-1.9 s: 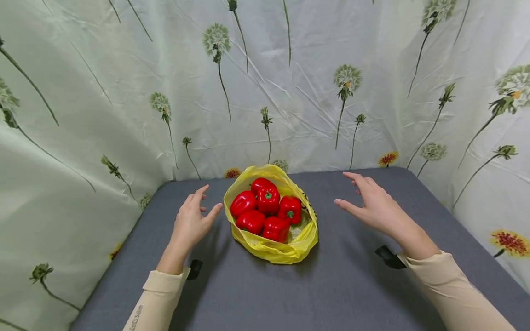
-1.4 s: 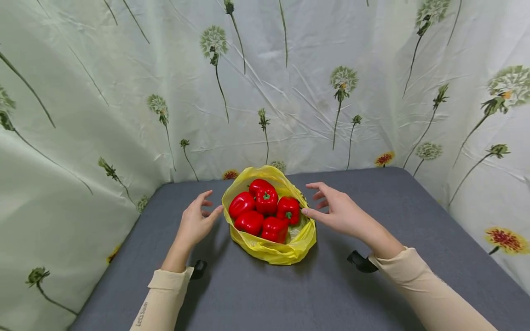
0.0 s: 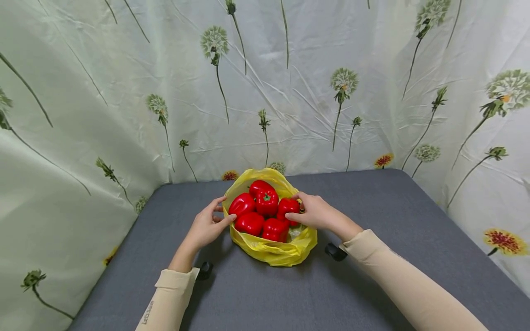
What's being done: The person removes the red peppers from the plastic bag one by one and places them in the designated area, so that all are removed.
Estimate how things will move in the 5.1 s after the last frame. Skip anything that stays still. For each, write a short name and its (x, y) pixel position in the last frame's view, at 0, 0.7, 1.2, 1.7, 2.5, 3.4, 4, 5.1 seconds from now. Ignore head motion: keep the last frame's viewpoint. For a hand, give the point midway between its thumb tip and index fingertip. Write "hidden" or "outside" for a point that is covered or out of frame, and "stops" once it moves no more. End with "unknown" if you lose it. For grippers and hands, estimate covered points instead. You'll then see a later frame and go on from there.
red bell pepper: (288, 211) (288, 210) (289, 209) (285, 209) (282, 209) (283, 205) (290, 194) (320, 184)
left hand: (228, 208) (227, 210) (227, 212) (223, 215) (221, 216) (219, 220) stops
right hand: (287, 209) (288, 207) (287, 206) (283, 207) (280, 208) (282, 201) (289, 189) (320, 178)

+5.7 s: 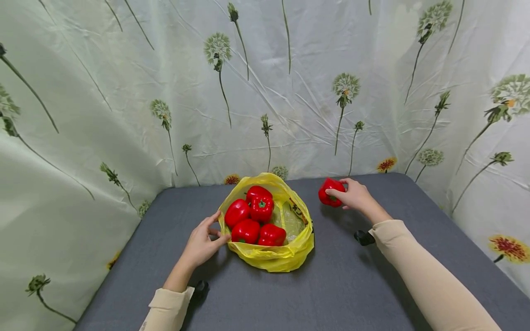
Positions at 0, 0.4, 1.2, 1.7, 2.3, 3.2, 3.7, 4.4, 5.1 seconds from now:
right hand: (333, 187) (336, 189) (336, 191) (335, 191) (335, 191) (337, 188) (337, 186) (315, 180) (295, 194)

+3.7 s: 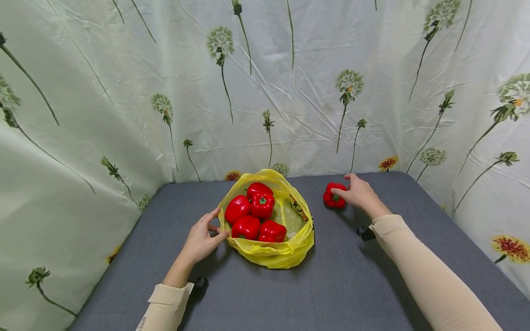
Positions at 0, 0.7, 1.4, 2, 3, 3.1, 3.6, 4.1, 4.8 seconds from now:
right hand: (338, 184) (316, 178) (296, 192) (282, 210) (274, 229) (273, 230) (270, 232) stops

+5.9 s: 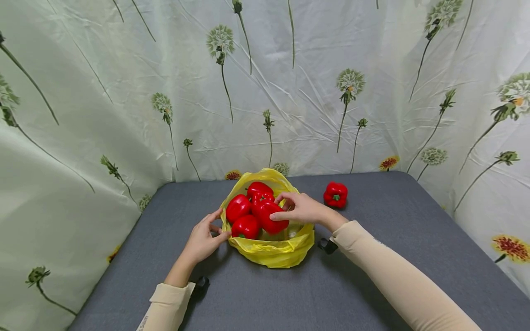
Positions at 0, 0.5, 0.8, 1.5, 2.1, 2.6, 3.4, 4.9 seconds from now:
red bell pepper: (273, 218) (276, 209) (277, 205) (285, 196) (300, 187) (315, 182) (340, 182) (362, 191)
right hand: (272, 213) (276, 207) (278, 202) (286, 196) (303, 188) (317, 184) (343, 182) (367, 189)

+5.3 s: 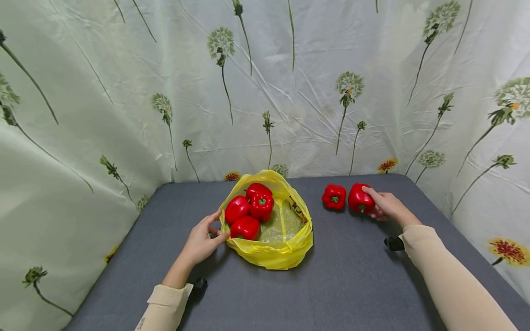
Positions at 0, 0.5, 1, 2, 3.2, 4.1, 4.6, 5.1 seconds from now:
right hand: (365, 197) (362, 197) (362, 198) (367, 194) (363, 197) (371, 187) (358, 182) (344, 180)

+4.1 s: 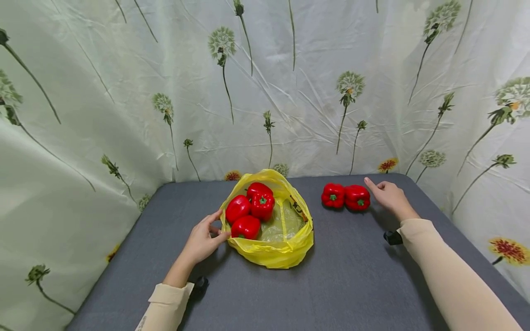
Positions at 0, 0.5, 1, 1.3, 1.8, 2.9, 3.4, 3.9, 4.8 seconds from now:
right hand: (372, 186) (359, 181) (344, 180) (335, 177) (322, 178) (295, 179) (284, 182) (275, 186) (265, 196)

